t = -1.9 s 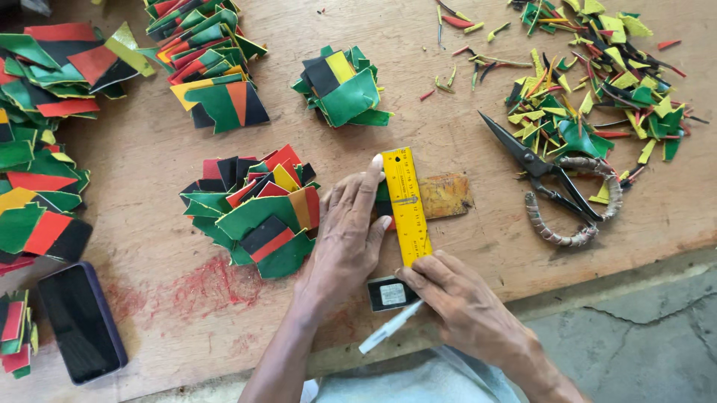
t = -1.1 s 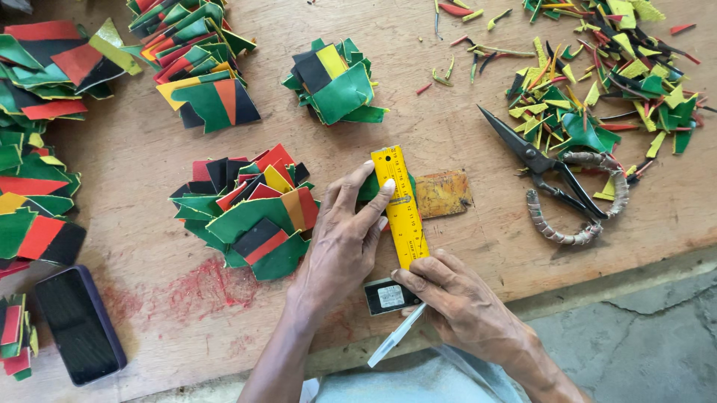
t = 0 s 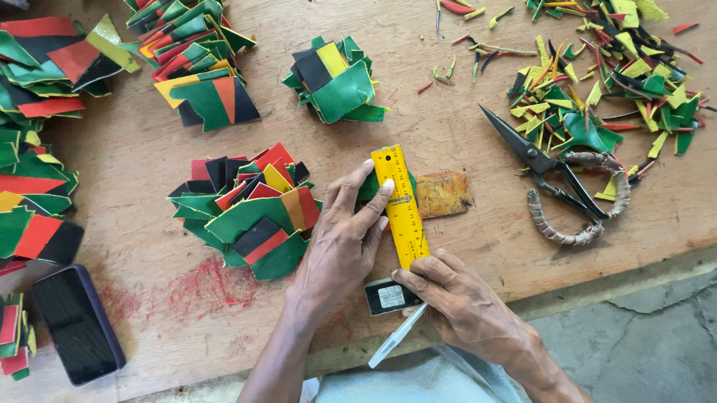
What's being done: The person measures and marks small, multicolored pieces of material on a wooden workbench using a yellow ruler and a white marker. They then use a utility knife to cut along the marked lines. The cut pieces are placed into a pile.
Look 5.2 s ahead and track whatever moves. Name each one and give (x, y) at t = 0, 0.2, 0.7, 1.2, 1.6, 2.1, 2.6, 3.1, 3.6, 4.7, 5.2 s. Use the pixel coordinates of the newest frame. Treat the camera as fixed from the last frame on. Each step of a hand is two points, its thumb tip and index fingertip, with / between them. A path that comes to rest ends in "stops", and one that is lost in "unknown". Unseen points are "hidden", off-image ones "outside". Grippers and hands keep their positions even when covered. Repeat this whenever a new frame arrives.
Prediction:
yellow try square ruler: (404, 222) (404, 221) (403, 225) (399, 224) (400, 224) (402, 224) (403, 205) (474, 195) (477, 195) (473, 196) (471, 195)
white pen: (408, 322) (408, 323) (497, 199) (472, 184) (479, 222) (506, 273) (437, 292) (459, 259) (464, 258) (464, 273) (462, 268)
green piece with red end and black stripe: (381, 197) (381, 198) (389, 197) (386, 197) (388, 198) (390, 198) (382, 207) (396, 206) (398, 205) (407, 179) (410, 195)
rusty flat metal blade: (435, 195) (435, 195) (435, 195) (435, 195) (435, 195) (435, 195) (435, 195) (435, 195) (435, 195) (439, 163) (424, 122)
left hand: (386, 225)/(394, 184) (386, 223)/(393, 185) (400, 232)/(388, 180) (399, 232)/(391, 180) (399, 233)/(392, 181) (400, 234)/(393, 182) (374, 214)/(366, 157) (374, 214)/(395, 148) (379, 186)/(391, 178) (398, 209)/(390, 135) (384, 189)/(403, 150)
right hand: (427, 310)/(398, 275) (430, 309)/(396, 274) (447, 195)/(439, 182) (427, 180)/(422, 173) (430, 213)/(427, 203) (452, 266)/(446, 260) (439, 295)/(430, 255) (444, 284)/(449, 234) (458, 281)/(454, 236) (461, 280)/(460, 242) (468, 277)/(456, 242)

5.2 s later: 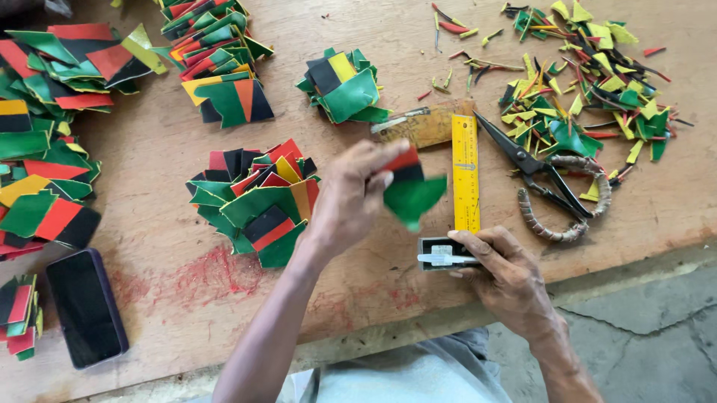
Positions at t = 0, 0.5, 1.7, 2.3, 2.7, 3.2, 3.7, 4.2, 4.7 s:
yellow try square ruler: (466, 190) (407, 227) (407, 225) (403, 227) (400, 225) (401, 224) (401, 226) (455, 207) (457, 210)
white pen: (457, 259) (404, 305) (401, 302) (515, 210) (470, 191) (462, 230) (421, 308) (437, 297) (456, 288)
green piece with red end and black stripe: (410, 188) (385, 201) (408, 202) (400, 204) (393, 203) (392, 202) (397, 204) (393, 204) (367, 120)
left hand: (386, 182)/(405, 146) (388, 229)/(361, 160) (391, 224)/(388, 178) (396, 233)/(401, 183) (396, 230)/(400, 181) (396, 231)/(398, 181) (391, 228)/(393, 181) (382, 220)/(369, 174) (349, 108)/(338, 83)
right hand: (462, 269)/(452, 232) (425, 316)/(402, 277) (408, 315)/(392, 273) (466, 211)/(456, 193) (429, 186)/(425, 177) (425, 214)/(421, 199) (423, 290)/(403, 267) (429, 289)/(435, 246) (440, 267)/(437, 246)

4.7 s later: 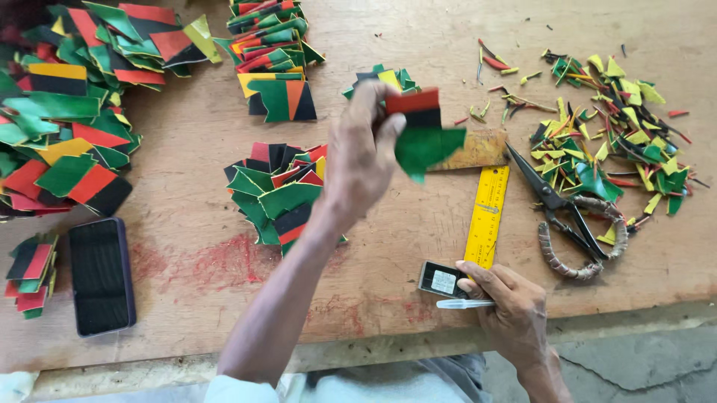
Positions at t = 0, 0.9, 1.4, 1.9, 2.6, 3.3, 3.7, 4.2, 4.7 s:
yellow try square ruler: (484, 228) (484, 224) (487, 227) (504, 217) (502, 220) (498, 234) (428, 239) stops
white pen: (476, 303) (474, 305) (475, 310) (486, 302) (487, 296) (477, 301) (413, 323) stops
green piece with red end and black stripe: (421, 131) (402, 96) (382, 91) stops
green piece with black end and red stripe: (294, 233) (294, 233) (294, 233) (294, 233) (337, 239) (421, 211) (425, 220) stops
rusty flat metal blade: (462, 150) (462, 150) (462, 150) (482, 138) stops
left hand: (398, 119)/(393, 94) (364, 139)/(411, 93) (401, 149)/(443, 92) (451, 188)/(481, 154) (325, 243)/(330, 224) (410, 240)/(413, 199) (406, 234)/(415, 186) (407, 234)/(419, 193) (407, 232)/(419, 192)
right hand: (462, 281)/(462, 261) (441, 302)/(453, 255) (444, 305)/(454, 258) (453, 288)/(475, 247) (457, 287)/(474, 248) (461, 311)/(470, 266) (433, 327)/(414, 284) (429, 317)/(411, 279) (429, 321)/(410, 278)

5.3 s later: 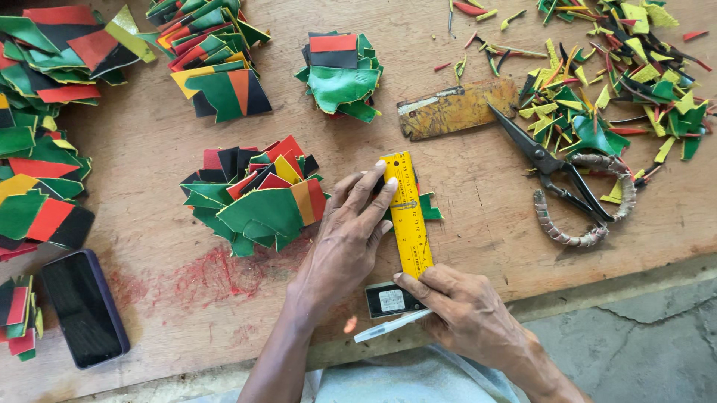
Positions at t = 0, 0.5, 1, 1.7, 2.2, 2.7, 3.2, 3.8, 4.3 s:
yellow try square ruler: (409, 225) (412, 226) (413, 225) (412, 227) (409, 229) (411, 230) (409, 229) (472, 220) (485, 218)
white pen: (404, 321) (408, 321) (408, 321) (517, 241) (483, 181) (479, 190) (495, 259) (445, 284) (465, 286)
left hand: (387, 226)/(394, 182) (387, 225)/(395, 182) (389, 227)/(397, 183) (410, 229)/(398, 178) (410, 231)/(400, 175) (410, 232)/(400, 177) (410, 231)/(400, 175) (387, 217)/(377, 152) (388, 219)/(395, 174)
right hand: (427, 318)/(397, 277) (427, 319)/(401, 277) (427, 317)/(400, 276) (468, 244)/(446, 236) (441, 177)/(436, 164) (436, 181)/(432, 171) (447, 239)/(442, 224) (430, 306)/(444, 260) (449, 307)/(457, 262)

